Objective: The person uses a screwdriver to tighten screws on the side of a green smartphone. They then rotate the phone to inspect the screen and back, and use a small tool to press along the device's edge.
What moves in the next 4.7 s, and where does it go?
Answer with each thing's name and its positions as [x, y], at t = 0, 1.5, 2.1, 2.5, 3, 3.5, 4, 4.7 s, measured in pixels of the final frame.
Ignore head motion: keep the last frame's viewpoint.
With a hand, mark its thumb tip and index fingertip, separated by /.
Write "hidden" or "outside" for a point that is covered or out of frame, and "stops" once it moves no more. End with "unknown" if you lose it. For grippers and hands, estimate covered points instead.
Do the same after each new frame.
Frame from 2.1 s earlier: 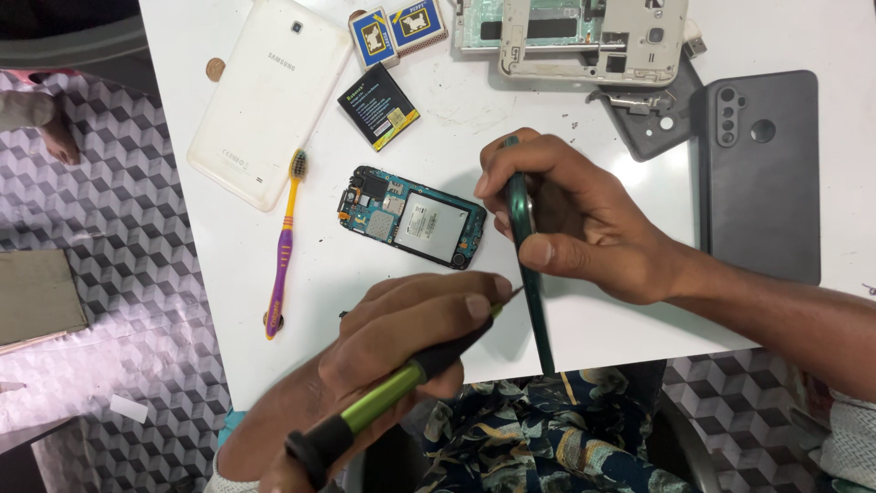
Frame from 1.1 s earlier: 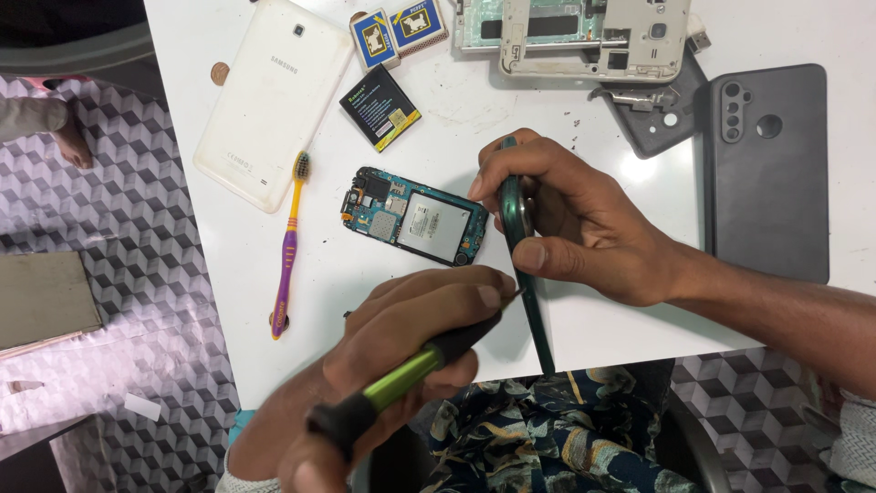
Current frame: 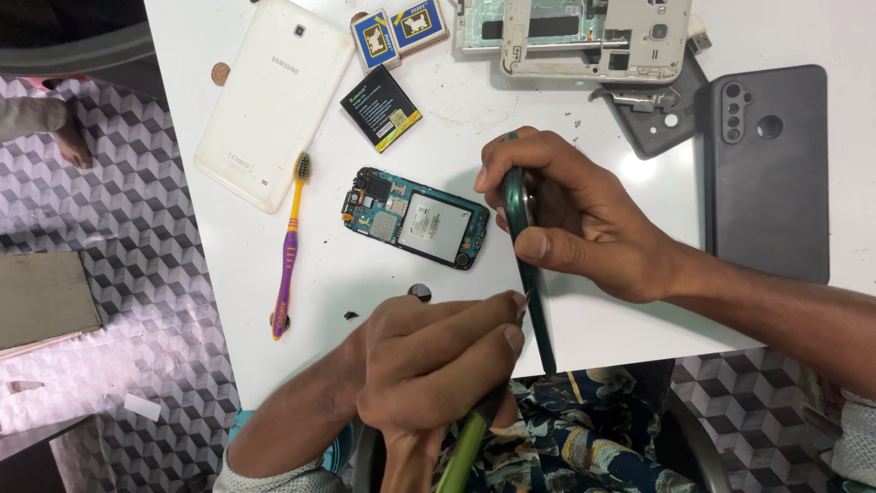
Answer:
green smartphone: [530, 268] [526, 272] [529, 270] [529, 268] [530, 268] [536, 250] [538, 245] [550, 253]
black and lime green screwdriver: [482, 411] [440, 384] [459, 390] [488, 413] [439, 372] [299, 131] [333, 100] [337, 103]
left hand: [532, 395]/[502, 338] [482, 388]/[480, 307] [500, 393]/[496, 319] [526, 390]/[494, 344] [509, 356]/[506, 309] [329, 138]/[313, 92] [354, 107]/[318, 71] [355, 110]/[330, 90]
right hand: [530, 251]/[492, 190] [528, 255]/[482, 193] [529, 246]/[485, 187] [529, 246]/[486, 183] [530, 246]/[489, 181] [529, 187]/[507, 142] [530, 179]/[515, 133] [542, 192]/[520, 142]

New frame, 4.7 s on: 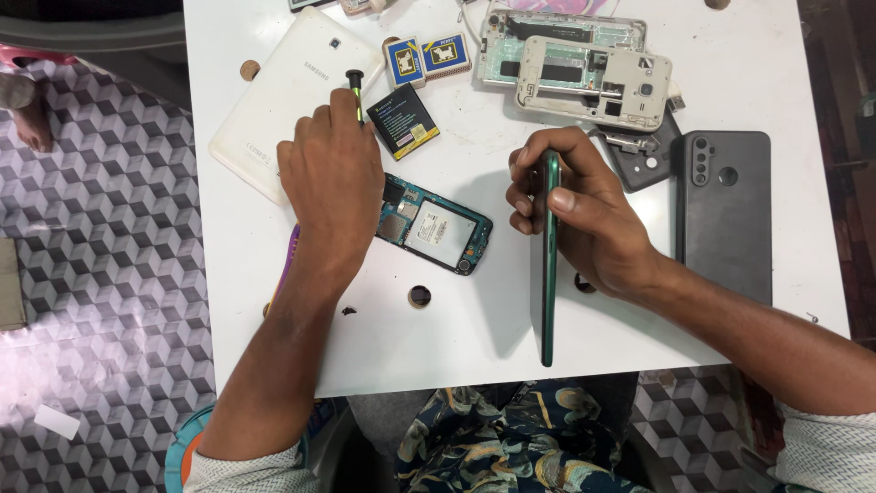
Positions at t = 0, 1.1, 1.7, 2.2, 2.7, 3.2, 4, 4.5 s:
green smartphone: [550, 257] [554, 244] [565, 248] [565, 240] [555, 246] [554, 248] [554, 254] [549, 257]
pale green and white screwdriver: hidden outside outside [352, 103] [377, 178] [392, 199] [429, 230] [485, 244]
left hand: [371, 130]/[354, 109] [286, 54]/[277, 35] outside [332, 129]/[363, 85] [375, 185]/[386, 159] [394, 211]/[403, 177] [410, 244]/[442, 222] [446, 272]/[489, 244]
right hand: [551, 201]/[528, 165] [561, 172]/[535, 142] [571, 176]/[544, 147] [571, 163]/[545, 136] [560, 174]/[535, 148] [557, 178]/[534, 151] [557, 190]/[530, 161] [549, 200]/[518, 170]

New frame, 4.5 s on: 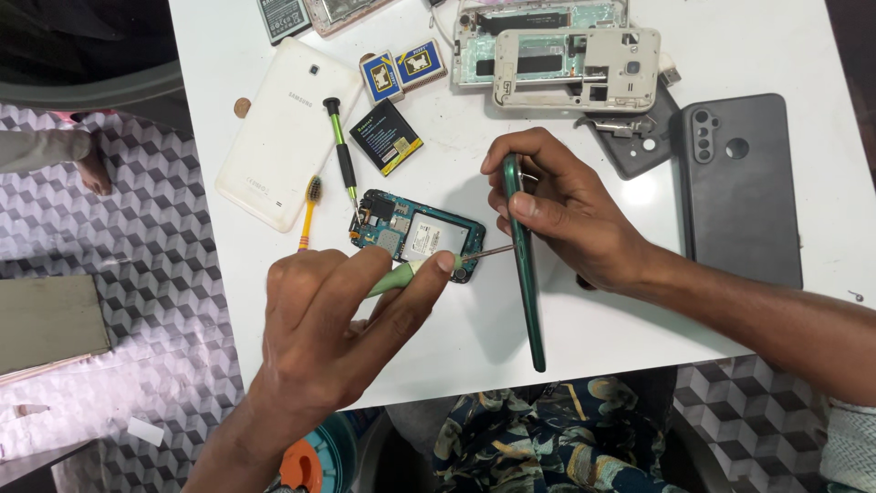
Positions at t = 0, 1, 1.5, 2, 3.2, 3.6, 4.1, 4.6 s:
green smartphone: [526, 262] [521, 267] [518, 268] [517, 276] [509, 272] [509, 275] stops
pale green and white screwdriver: [427, 268] [435, 281] [475, 298] [416, 250] [466, 336] [454, 351] [426, 337] [451, 364]
left hand: [415, 289]/[447, 261] [423, 304]/[459, 271] [443, 322]/[495, 281] [395, 293]/[441, 249] [446, 341]/[479, 320] [434, 355]/[455, 324] [418, 352]/[433, 309] [414, 376]/[437, 332]
right hand: [516, 205]/[490, 173] [513, 211]/[484, 179] [509, 210]/[483, 177] [504, 219]/[472, 188] [497, 221]/[471, 189] [498, 226]/[470, 190] [500, 242]/[473, 195] [496, 237]/[473, 193]

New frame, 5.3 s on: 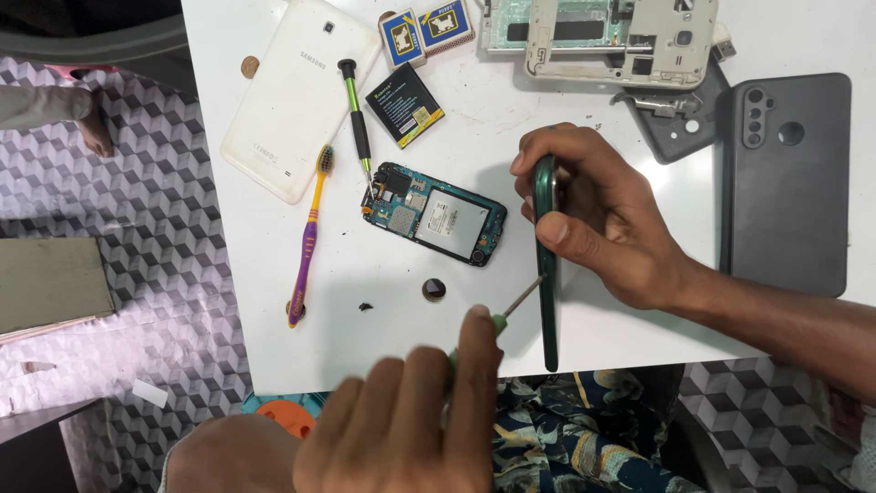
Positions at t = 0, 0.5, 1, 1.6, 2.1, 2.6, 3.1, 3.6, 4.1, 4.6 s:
green smartphone: [549, 264] [551, 266] [550, 267] [549, 270] [546, 270] [557, 253] [559, 251] [573, 227] [558, 249] [557, 249]
pale green and white screwdriver: [472, 342] [456, 308] [451, 307] [450, 311] [450, 324] [365, 144] [418, 177] [412, 231] [462, 358] [462, 356]
left hand: [473, 364]/[463, 324] [450, 336]/[455, 282] [450, 340]/[459, 281] [440, 349]/[466, 276] [450, 339]/[480, 295] [370, 148]/[365, 136] [432, 182]/[437, 164] [453, 233]/[444, 204] [500, 326]/[507, 309] [504, 323]/[508, 302]
right hand: [548, 235]/[521, 175] [553, 237]/[525, 183] [554, 238]/[516, 179] [553, 241]/[515, 181] [543, 236]/[511, 179] [556, 185]/[531, 144] [565, 179]/[550, 142] [597, 157]/[597, 103] [577, 221]/[570, 149] [575, 226]/[571, 160]

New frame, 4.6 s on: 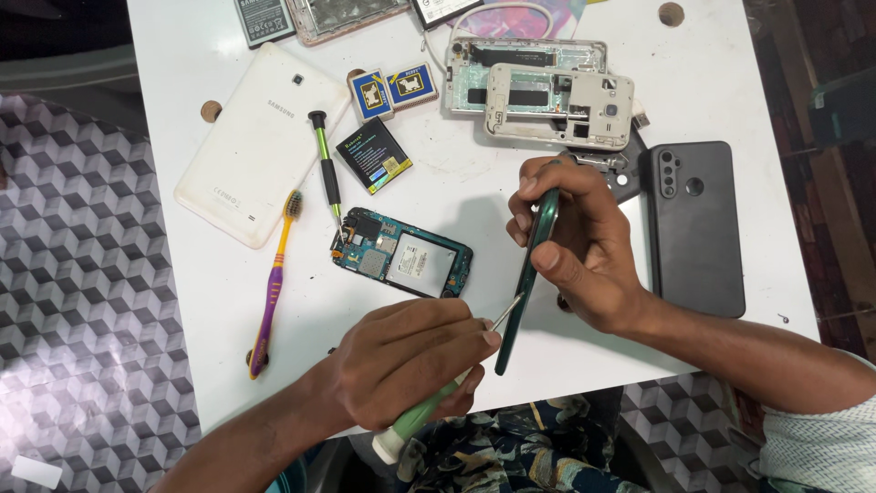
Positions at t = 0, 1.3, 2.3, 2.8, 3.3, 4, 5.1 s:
pale green and white screwdriver: [446, 388] [423, 390] [421, 398] [435, 402] [470, 433] [455, 431] [448, 431]
left hand: [481, 351]/[489, 331] [463, 352]/[472, 337] [468, 355]/[473, 345] [480, 356]/[477, 345] [502, 368]/[498, 361] [496, 364]/[486, 355] [488, 354]/[484, 354]
right hand: [544, 259]/[531, 202] [530, 291]/[521, 224] [531, 285]/[520, 224] [531, 284]/[520, 223] [531, 280]/[520, 220] [529, 283]/[519, 218] [539, 278]/[526, 218]

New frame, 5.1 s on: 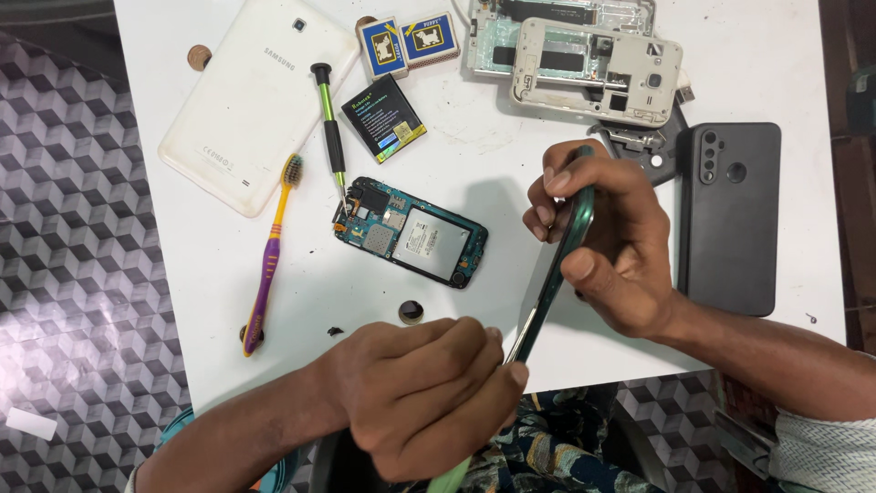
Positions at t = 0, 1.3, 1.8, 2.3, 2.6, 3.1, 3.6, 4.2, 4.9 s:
pale green and white screwdriver: [468, 441] [468, 413] [467, 417] [454, 406] [460, 400] [450, 319] [458, 341] [454, 344] [459, 356]
left hand: [515, 354]/[513, 356] [528, 365]/[511, 337] [528, 370]/[515, 341] [502, 356]/[495, 333] [515, 359]/[506, 329] [484, 331]/[513, 321] [506, 339]/[518, 319] [498, 341]/[510, 319] [488, 336]/[509, 326]
right hand: [576, 269]/[561, 197] [572, 270]/[552, 201] [566, 271]/[548, 203] [573, 269]/[551, 205] [576, 271]/[552, 203] [562, 292]/[535, 208] [541, 309]/[519, 216] [539, 311]/[521, 217] [533, 309]/[517, 217]

